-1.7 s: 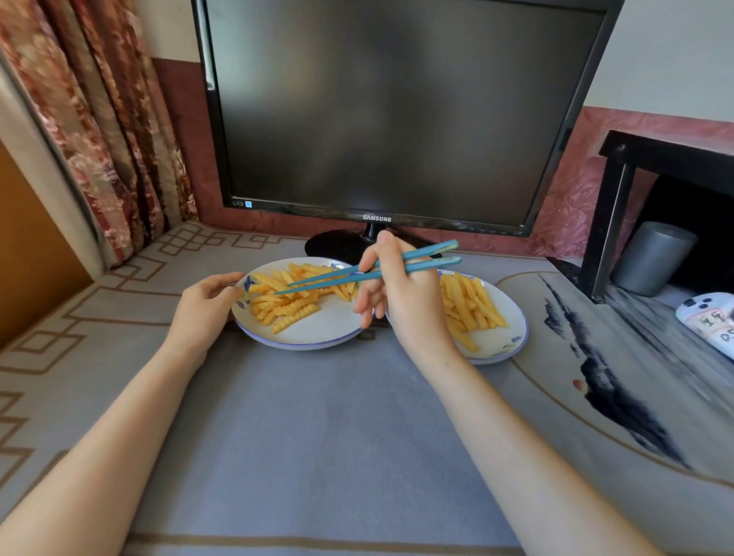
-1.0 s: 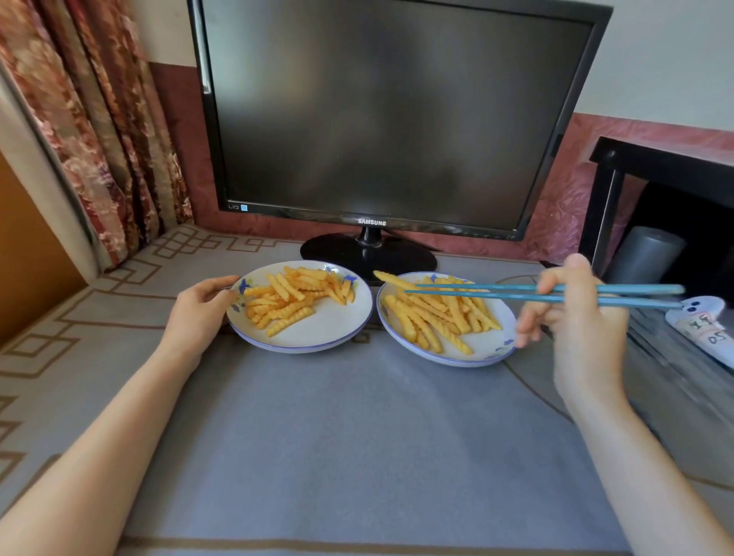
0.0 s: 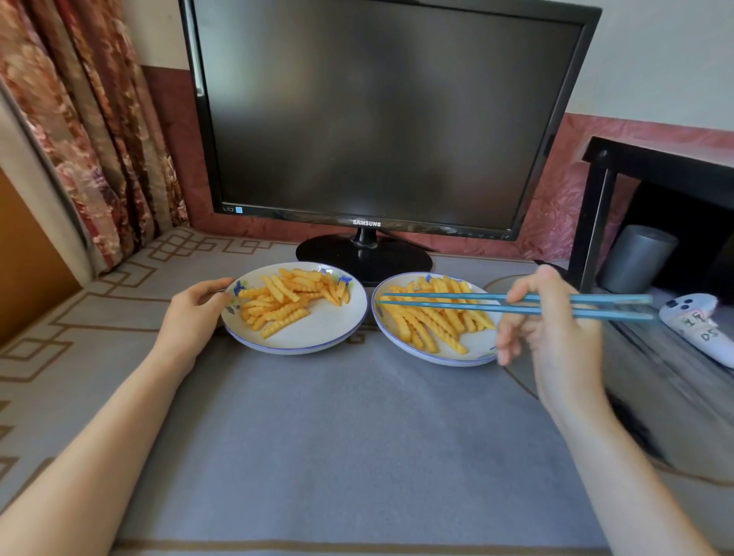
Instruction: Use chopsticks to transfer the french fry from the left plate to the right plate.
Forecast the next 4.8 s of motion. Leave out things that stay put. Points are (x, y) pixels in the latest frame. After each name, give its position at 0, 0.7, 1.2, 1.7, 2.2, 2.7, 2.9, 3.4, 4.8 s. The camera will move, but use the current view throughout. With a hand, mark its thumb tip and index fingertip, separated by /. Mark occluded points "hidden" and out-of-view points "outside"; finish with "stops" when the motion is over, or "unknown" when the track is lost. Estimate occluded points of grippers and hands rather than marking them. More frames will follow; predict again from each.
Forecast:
pair of blue chopsticks: (516, 304) (367, 302) (390, 289) (426, 297) (511, 285) (589, 321) (590, 325) (476, 290) (558, 295)
crinkle-cut french fry: (284, 322) (284, 322) (313, 323) (326, 321) (384, 286) (445, 306) (443, 310) hidden hidden
crinkle-cut french fry: (286, 310) (286, 310) (286, 310) (286, 310) (286, 310) (286, 310) (286, 310) (286, 310) (424, 294)
right hand: (537, 271)/(514, 303) (382, 263)/(365, 301) (407, 252)/(391, 291) (445, 264)/(428, 297) (538, 254)/(513, 283) (626, 290)/(598, 316) (628, 294)/(599, 320) (497, 255)/(473, 288) (588, 259)/(562, 292)

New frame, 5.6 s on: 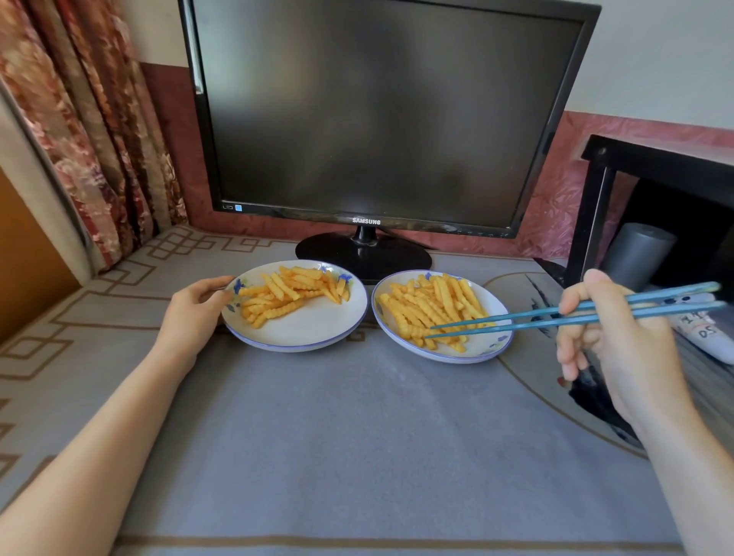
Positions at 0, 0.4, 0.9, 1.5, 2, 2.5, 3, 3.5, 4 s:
pair of blue chopsticks: (576, 315) (493, 281) (377, 277) (390, 282) (461, 267) (602, 295) (602, 297) (493, 289) (375, 281)
crinkle-cut french fry: (284, 287) (284, 287) (284, 284) (289, 285) (345, 260) (473, 271) (478, 297) hidden hidden
right hand: (591, 274)/(568, 310) (514, 244)/(491, 279) (396, 243)/(374, 276) (410, 250)/(389, 284) (490, 234)/(464, 266) (635, 273)/(601, 291) (624, 265)/(587, 291) (513, 260)/(493, 288) (392, 248)/(373, 282)

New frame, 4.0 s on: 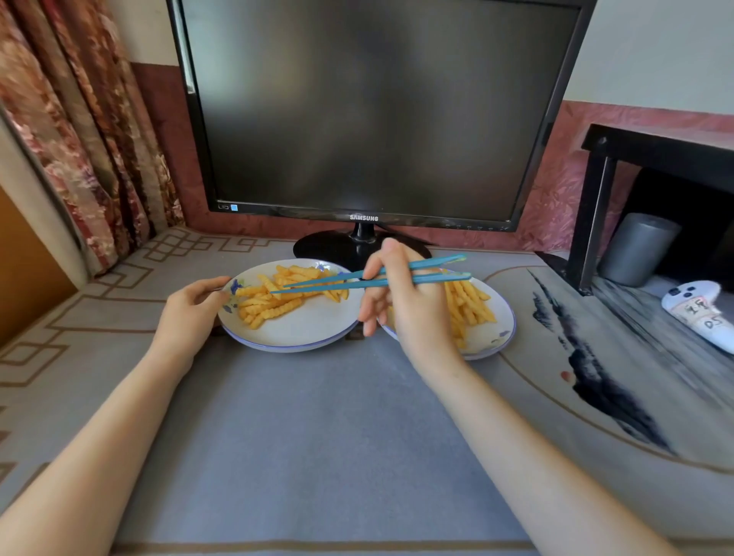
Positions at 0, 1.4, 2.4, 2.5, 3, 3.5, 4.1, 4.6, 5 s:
pair of blue chopsticks: (372, 279) (593, 298) (456, 276) (427, 273) (397, 277) (518, 273) (562, 303) (502, 284) (386, 283)
crinkle-cut french fry: (272, 288) (426, 287) hidden hidden hidden hidden hidden hidden hidden
crinkle-cut french fry: hidden (306, 301) (306, 301) (306, 301) (301, 300) (380, 275) (418, 318) stops
right hand: (389, 244)/(370, 279) (621, 262)/(596, 296) (476, 238)/(451, 273) (449, 233)/(425, 268) (420, 237)/(399, 273) (545, 241)/(527, 269) (587, 265)/(561, 295) (525, 243)/(499, 279) (404, 244)/(385, 279)

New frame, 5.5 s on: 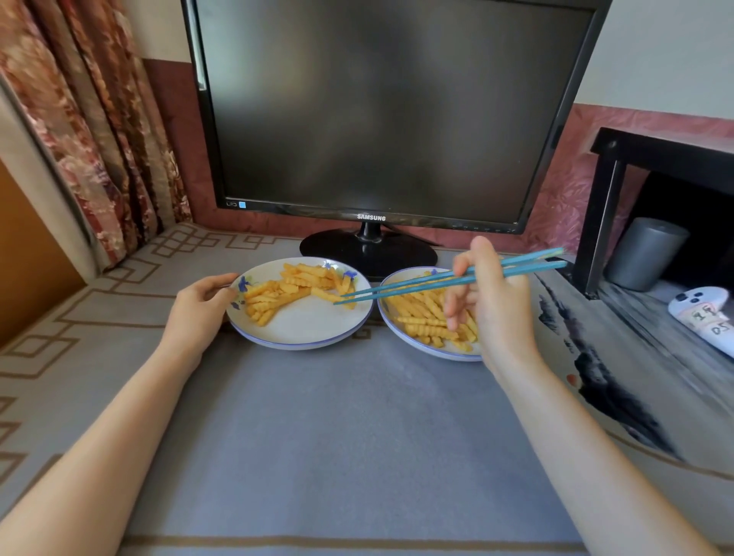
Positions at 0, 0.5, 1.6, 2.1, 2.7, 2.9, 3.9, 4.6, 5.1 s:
pair of blue chopsticks: (450, 280) (592, 308) (431, 285) (506, 280) (624, 319) (619, 305) (403, 254) (529, 259) (626, 288)
crinkle-cut french fry: (333, 298) (439, 303) hidden hidden hidden hidden hidden hidden hidden
crinkle-cut french fry: (338, 300) (338, 300) (340, 300) (373, 282) (470, 307) hidden hidden hidden hidden
crinkle-cut french fry: hidden hidden hidden hidden hidden hidden (316, 274) (397, 262) (480, 301)
right hand: (476, 243)/(456, 276) (623, 274)/(598, 302) (443, 249)/(425, 287) (531, 245)/(508, 278) (652, 288)/(623, 314) (645, 277)/(617, 302) (421, 222)/(399, 251) (558, 227)/(535, 256) (652, 254)/(625, 282)

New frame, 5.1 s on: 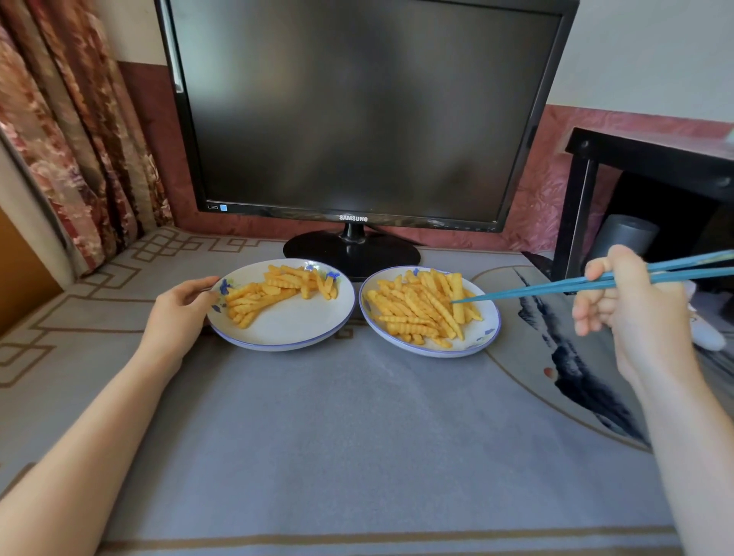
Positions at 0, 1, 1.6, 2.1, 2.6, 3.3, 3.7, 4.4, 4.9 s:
pair of blue chopsticks: (594, 282) (434, 267) (409, 275) (476, 263) (488, 262) (408, 285) (404, 285) (406, 286) (429, 275)
short french fry: hidden (326, 284) (324, 280) (364, 265) (386, 283) hidden hidden hidden hidden
right hand: (618, 249)/(592, 276) (449, 234)/(427, 266) (427, 247)/(405, 277) (501, 232)/(472, 260) (502, 231)/(479, 260) (420, 255)/(402, 283) (415, 250)/(397, 286) (414, 250)/(398, 285) (449, 240)/(424, 276)

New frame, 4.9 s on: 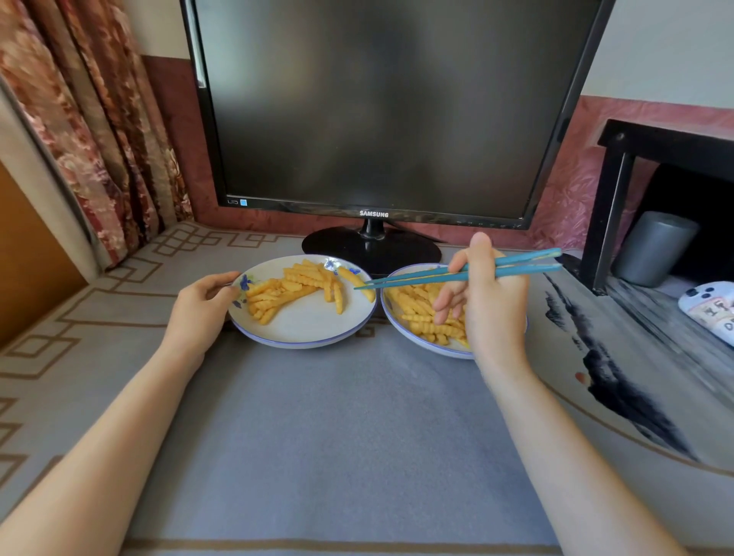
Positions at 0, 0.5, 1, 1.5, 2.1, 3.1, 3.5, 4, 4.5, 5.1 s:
pair of blue chopsticks: (458, 273) (546, 257) (526, 256) (438, 280) (473, 268) (522, 259) (447, 275) (411, 282) (403, 285) (493, 264)
crinkle-cut french fry: (354, 282) (427, 252) hidden hidden hidden hidden hidden hidden hidden hidden
crinkle-cut french fry: (338, 296) (338, 296) (338, 296) (339, 296) (366, 272) (421, 271) hidden hidden hidden hidden
short french fry: (328, 291) (328, 291) (328, 291) (328, 291) (328, 291) (328, 291) (328, 291) (324, 293) (323, 293) (378, 267)
right hand: (480, 237)/(452, 274) (572, 223)/(535, 254) (546, 224)/(515, 252) (448, 247)/(432, 281) (497, 229)/(470, 267) (540, 224)/(510, 256) (463, 239)/(444, 273) (423, 249)/(407, 284) (420, 255)/(400, 287) (516, 232)/(488, 264)

